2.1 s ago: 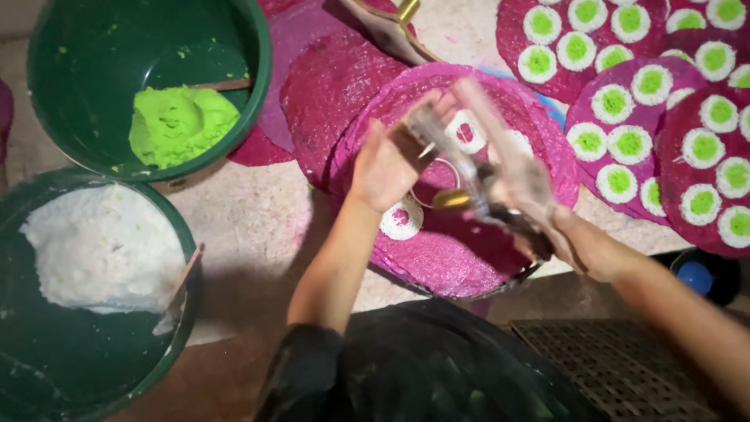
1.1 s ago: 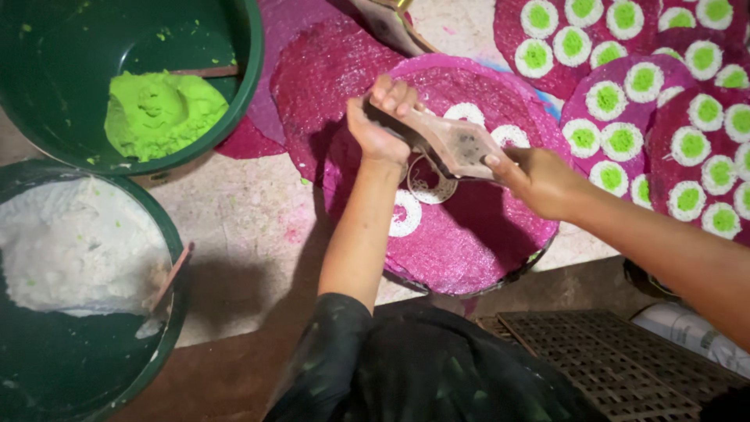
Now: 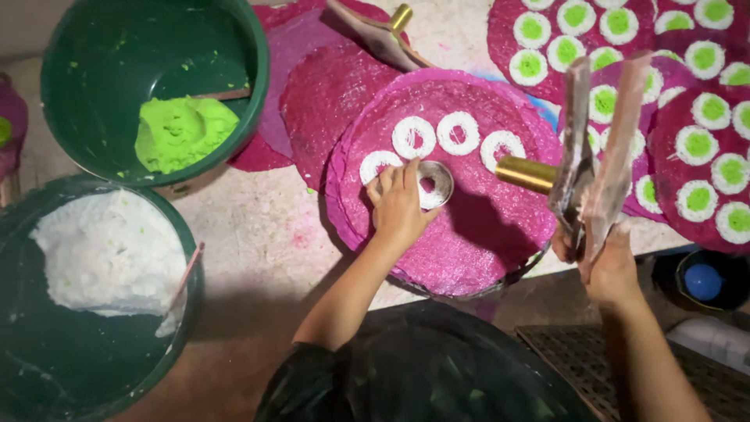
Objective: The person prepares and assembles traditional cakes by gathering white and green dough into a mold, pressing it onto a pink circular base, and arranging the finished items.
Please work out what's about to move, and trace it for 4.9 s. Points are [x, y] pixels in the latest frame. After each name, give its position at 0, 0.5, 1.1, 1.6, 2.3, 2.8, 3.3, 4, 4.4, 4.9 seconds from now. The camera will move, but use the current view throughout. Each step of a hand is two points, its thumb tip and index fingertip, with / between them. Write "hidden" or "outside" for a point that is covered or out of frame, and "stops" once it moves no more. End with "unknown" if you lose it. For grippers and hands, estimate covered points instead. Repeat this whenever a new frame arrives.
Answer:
wooden dough press with brass nozzle: [588, 188] [620, 193] [550, 191] [500, 172] [497, 168] [591, 139] [615, 179] [577, 205] [512, 411] outside
thin ring mold: [430, 185] [473, 185] [495, 189] [495, 189] [495, 189] [487, 183] [484, 183] [475, 243] [445, 238] [445, 238]
left hand: [442, 210]/[416, 157] [479, 215]/[455, 154] [487, 133]/[512, 110] [402, 111]/[430, 132] [412, 104]/[435, 123] [497, 186]/[471, 143] [486, 212]/[470, 151] [493, 266]/[480, 196] outside/[522, 406] [256, 384]/[260, 369]
right hand: [633, 227]/[565, 229] [657, 236]/[591, 234] [595, 208]/[577, 255] [539, 178]/[548, 210] [540, 175]/[541, 195] [638, 160]/[615, 194] [650, 217]/[599, 228] [587, 251]/[581, 245] outside/[591, 357] outside

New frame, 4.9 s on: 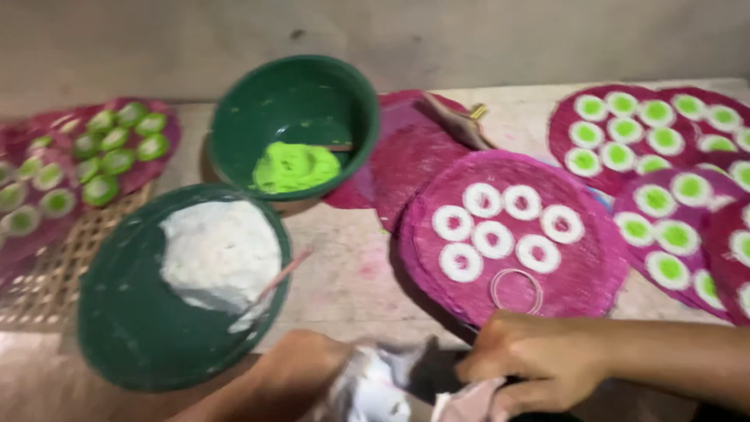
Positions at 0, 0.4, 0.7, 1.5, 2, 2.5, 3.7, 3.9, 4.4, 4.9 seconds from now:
wooden dough press with brass nozzle: [398, 393] [272, 286] [226, 265] [86, 298] [64, 315] [59, 304] [119, 273] [125, 257] [133, 252] [179, 272]
wooden dough spatula: [273, 288] [283, 272] [292, 257] [315, 220] [290, 242] [282, 265] [218, 228] [211, 262] [228, 259] [258, 225]
left hand: [345, 369]/[347, 361] [235, 320]/[264, 310] [229, 301]/[236, 289] [114, 303]/[77, 290] [102, 315]/[52, 302] [92, 302]/[44, 288] [147, 269]/[124, 258] [158, 258]/[102, 240] [156, 256]/[97, 228] [192, 272]/[162, 241]
right hand: outside/[498, 385] [325, 202]/[307, 200] [253, 229]/[211, 230] [257, 263]/[257, 259] [263, 236]/[274, 234] [244, 281]/[243, 279] [228, 237]/[208, 222] [205, 277]/[177, 259] [223, 270]/[203, 253] [201, 271]/[196, 264]

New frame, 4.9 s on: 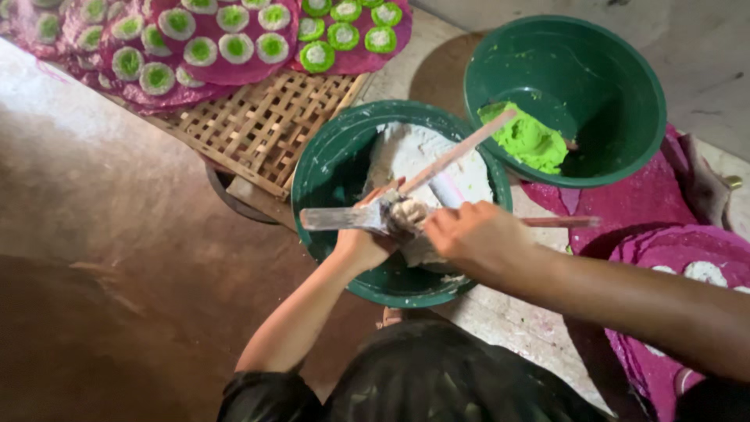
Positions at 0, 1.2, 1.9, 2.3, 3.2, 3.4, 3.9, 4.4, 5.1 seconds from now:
wooden dough press with brass nozzle: [398, 209] [342, 175] [364, 162] [453, 184] outside outside outside outside [685, 409]
thin ring mold: [689, 382] [689, 382] [689, 382] [689, 382] [689, 382] [689, 382] [689, 382] [718, 360] [658, 338]
wooden dough spatula: [516, 222] [514, 203] [445, 232] [462, 218] stops
round tray stacked with pink mats: [691, 316] [691, 316] [691, 316] [691, 316] [691, 316] [691, 316] [697, 374] [708, 371] [708, 371]
left hand: [408, 216]/[401, 172] [379, 183]/[357, 150] [373, 180]/[369, 143] [444, 240]/[462, 202] outside [691, 418]/[701, 387] [562, 314]/[564, 283] [614, 318]/[612, 310] [716, 269]/outside
right hand: [448, 236]/[445, 225] [500, 216]/[472, 181] [447, 242]/[438, 216] [551, 218]/[567, 146] outside outside outside outside outside

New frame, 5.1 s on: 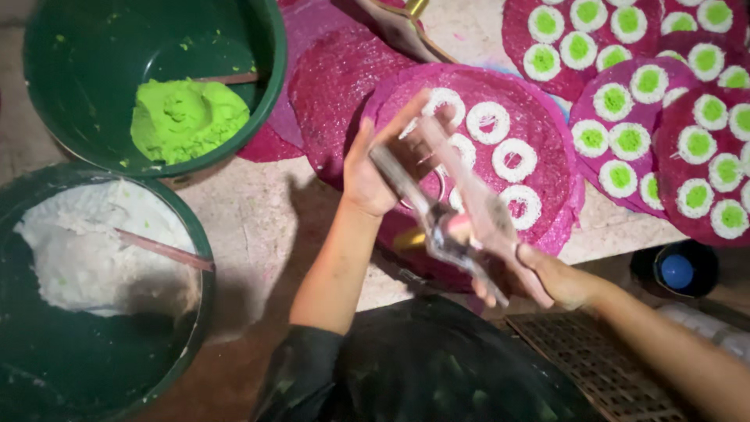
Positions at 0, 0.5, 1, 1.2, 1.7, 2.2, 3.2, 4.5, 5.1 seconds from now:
wooden dough press with brass nozzle: [469, 229] [445, 171] [439, 175] [437, 161] [448, 180] [581, 184] [546, 211] [425, 210] [510, 192]
thin ring mold: [422, 188] [422, 188] [422, 188] [422, 188] [422, 188] [421, 195] [433, 238] [424, 238] [424, 238]
left hand: [366, 128]/[424, 108] [329, 124]/[351, 114] [341, 129]/[355, 125] [335, 112]/[353, 109] [349, 128]/[378, 118] [436, 219]/[407, 162] [448, 257]/[409, 194] [319, 166]/[341, 180] [415, 208]/[407, 191]
right hand: [529, 249]/[480, 261] [495, 177]/[499, 218] [480, 181]/[506, 225] [476, 173]/[495, 203] [503, 191]/[506, 219] [641, 233]/[560, 221] [603, 242]/[540, 239] [463, 220]/[468, 223] [561, 205]/[569, 236]

